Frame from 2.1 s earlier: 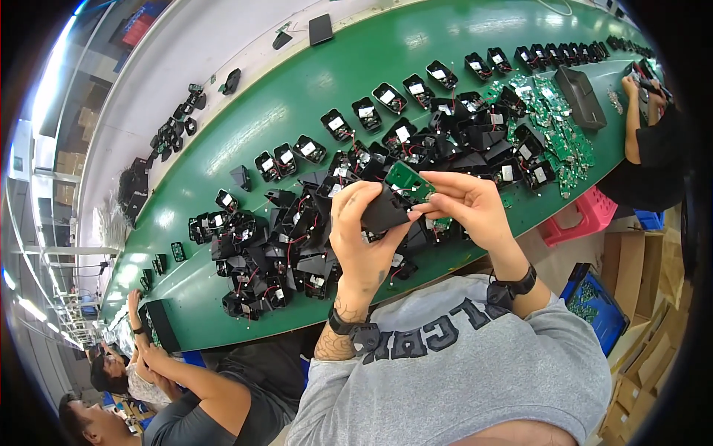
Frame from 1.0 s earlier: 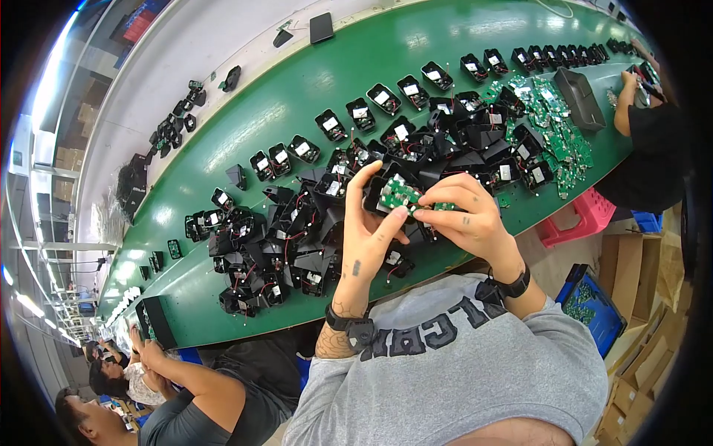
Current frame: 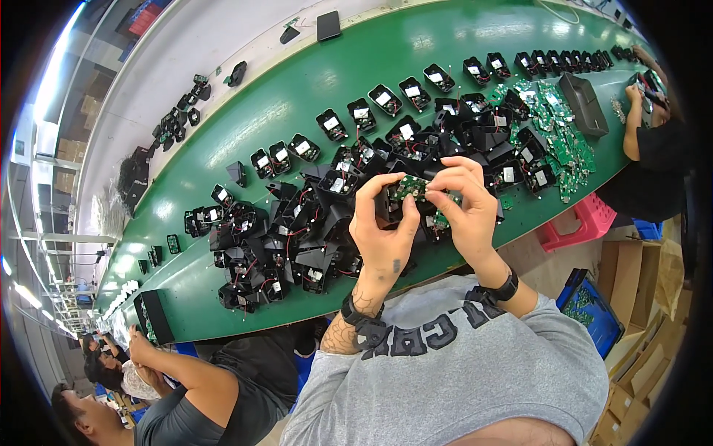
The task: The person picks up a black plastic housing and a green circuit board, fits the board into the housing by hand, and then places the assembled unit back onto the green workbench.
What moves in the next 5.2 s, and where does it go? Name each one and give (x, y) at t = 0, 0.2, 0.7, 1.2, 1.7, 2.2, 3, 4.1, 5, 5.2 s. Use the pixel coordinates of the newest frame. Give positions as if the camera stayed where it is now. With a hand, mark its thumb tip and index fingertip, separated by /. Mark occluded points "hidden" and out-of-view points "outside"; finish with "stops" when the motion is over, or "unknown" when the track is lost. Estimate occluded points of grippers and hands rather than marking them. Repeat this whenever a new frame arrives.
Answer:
black plastic housing: (397, 198) (398, 206) (401, 210) (402, 213) (397, 207) (397, 199) (416, 194) (423, 203) (178, 216) (163, 256)
green circuit board: (410, 188) (416, 189) (423, 190) (421, 195) (420, 195) (422, 198) (422, 199) (422, 204) (178, 216) (163, 256)
left hand: (410, 199)/(391, 176) (414, 199)/(396, 180) (419, 201)/(408, 186) (419, 207)/(409, 188) (419, 205)/(402, 182) (421, 220)/(392, 179) (425, 216)/(408, 171) (425, 218)/(412, 175) (182, 214)/(167, 208) (166, 256)/(156, 256)
right hand: (430, 198)/(434, 189) (426, 203)/(430, 198) (426, 199)/(427, 200) (424, 202)/(429, 189) (429, 207)/(430, 191) (435, 207)/(434, 199) (433, 211)/(437, 214) (427, 208)/(417, 180) (556, 114)/(557, 108) (530, 106)/(538, 101)

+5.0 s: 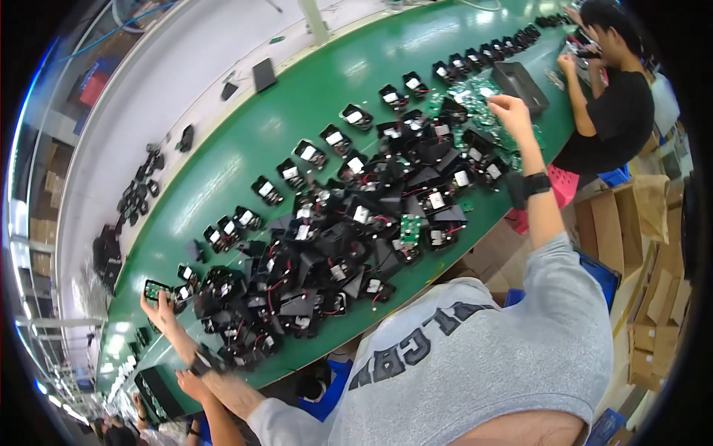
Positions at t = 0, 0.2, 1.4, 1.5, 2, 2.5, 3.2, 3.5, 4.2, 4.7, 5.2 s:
black plastic housing: (156, 292) (150, 335) (155, 313) stops
green circuit board: (156, 292) (150, 335) (155, 313) stops
black plastic housing: hidden hidden (164, 304) (165, 303) (280, 266) (334, 241) (337, 238) (346, 232) (344, 228) (344, 229) (345, 234)
green circuit board: hidden hidden (508, 78) (511, 78) (357, 243) (379, 271) (389, 228) (374, 230) (353, 220) (353, 218) (360, 215)
left hand: (160, 290)/(145, 286) (154, 334)/(145, 335) (168, 308)/(161, 310) (166, 309)/(162, 311) (286, 263)/(256, 246) (341, 242)/(326, 215) (355, 245)/(330, 215) (363, 239)/(338, 207) (356, 226)/(327, 210) (353, 226)/(325, 214) (358, 227)/(331, 217)
right hand: (490, 105)/(490, 99) (464, 105)/(471, 98) (513, 84)/(513, 81) (517, 85)/(514, 80) (351, 238)/(332, 219) (382, 269)/(373, 258) (384, 210)/(376, 206) (375, 219)/(373, 209) (375, 222)/(376, 211) (373, 222)/(373, 210) (373, 228)/(376, 217)

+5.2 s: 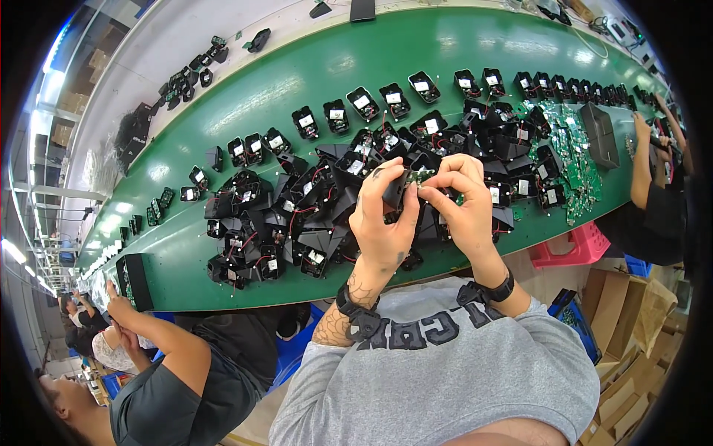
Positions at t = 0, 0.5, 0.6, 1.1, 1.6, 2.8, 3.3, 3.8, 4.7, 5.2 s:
black plastic housing: (398, 190) (403, 197) (404, 198) (416, 193) (425, 185) (439, 196) (438, 197) (438, 196) (180, 190) (187, 197)
green circuit board: (419, 177) (423, 183) (423, 185) (441, 192) (428, 187) (437, 195) (437, 196) (438, 195) (180, 190) (186, 196)
left hand: (412, 188)/(391, 166) (415, 196)/(410, 171) (415, 198)/(408, 171) (429, 205)/(414, 166) (427, 205)/(423, 164) (442, 216)/(428, 167) (443, 216)/(434, 174) (428, 201)/(434, 174) (179, 192)/(165, 188) (190, 195)/(181, 192)
right hand: (425, 195)/(433, 187) (427, 195)/(433, 180) (426, 203)/(429, 185) (446, 192)/(443, 190) (438, 199)/(444, 193) (438, 194)/(432, 169) (439, 194)/(435, 172) (440, 198)/(438, 181) (568, 116)/(570, 113) (577, 110)/(579, 106)

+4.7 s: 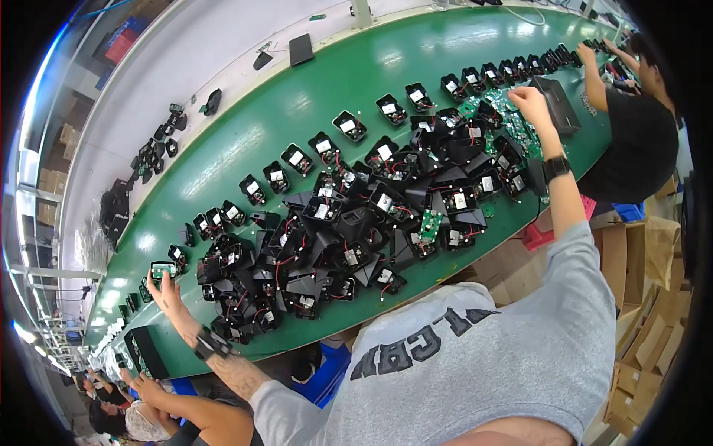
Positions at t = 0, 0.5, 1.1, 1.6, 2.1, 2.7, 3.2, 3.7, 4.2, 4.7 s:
black plastic housing: (172, 274) (172, 274) (160, 280) (158, 275) (339, 240) (350, 233) (348, 230) (347, 231) (344, 228) (351, 232)
green circuit board: hidden hidden (547, 105) (448, 189) (371, 235) (369, 236) (361, 218) (358, 217) (368, 216) (377, 218)
left hand: (164, 272)/(151, 270) (176, 270)/(167, 269) (173, 273)/(168, 281) (183, 257)/(177, 250) (355, 240)/(330, 205) (365, 246)/(338, 201) (377, 236)/(339, 197) (371, 227)/(336, 204) (373, 230)/(353, 208) (376, 236)/(367, 212)
right hand: (510, 96)/(511, 92) (520, 84)/(521, 80) (557, 112)/(553, 102) (453, 173)/(447, 159) (374, 217)/(361, 205) (376, 226)/(363, 208) (374, 231)/(366, 220) (377, 223)/(366, 213) (380, 232)/(380, 227) (383, 231)/(382, 229)

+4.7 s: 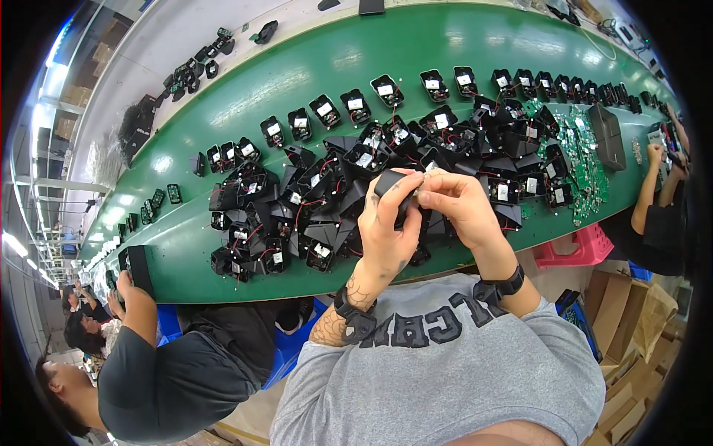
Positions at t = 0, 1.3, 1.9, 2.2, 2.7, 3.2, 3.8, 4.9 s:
black plastic housing: (393, 190) (425, 195) (432, 185) (440, 188) (439, 194) (430, 194) (432, 186) (185, 192)
green circuit board: (421, 184) (449, 189) (435, 187) (439, 188) (439, 194) (429, 193) (432, 186) (184, 191)
left hand: (414, 202)/(417, 175) (436, 214)/(430, 169) (440, 204)/(424, 157) (444, 206)/(431, 158) (441, 209)/(437, 170) (438, 205)/(426, 168) (426, 205)/(416, 163) (199, 181)/(191, 185)
right hand: (422, 199)/(422, 197) (458, 181)/(450, 178) (446, 192)/(453, 181) (445, 197)/(442, 158) (438, 202)/(431, 163) (431, 197)/(419, 169) (428, 197)/(415, 165) (557, 115)/(562, 108)

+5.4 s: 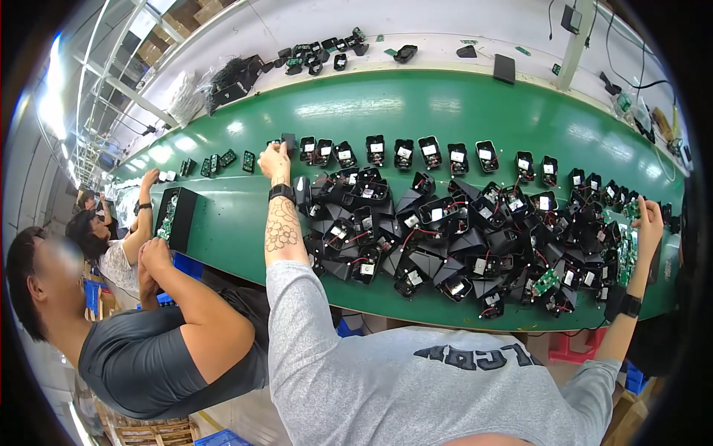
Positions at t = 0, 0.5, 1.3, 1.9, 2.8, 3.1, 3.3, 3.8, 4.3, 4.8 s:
black plastic housing: (284, 145) (262, 140) (526, 249) (535, 253) (569, 246) (566, 241) (564, 240) (563, 237) (551, 228) (549, 240)
green circuit board: (633, 210) (620, 226) (538, 259) (543, 251) (559, 247) (548, 239) (547, 237) (555, 236) (551, 245) (545, 240)
left hand: (286, 144)/(278, 148) (268, 147)/(266, 146) (524, 267)/(527, 217) (533, 270)/(536, 223) (554, 270)/(551, 218) (549, 258)/(543, 218) (545, 255)/(545, 215) (560, 250)/(559, 214) (547, 254)/(564, 225) (544, 256)/(549, 224)
right hand: (641, 200)/(641, 205) (632, 226)/(632, 216) (551, 248)/(553, 237) (557, 240)/(557, 231) (543, 275)/(558, 257) (542, 276)/(548, 273) (558, 255)/(561, 245) (563, 250)/(563, 239) (554, 253)/(549, 253) (555, 257)/(558, 255)

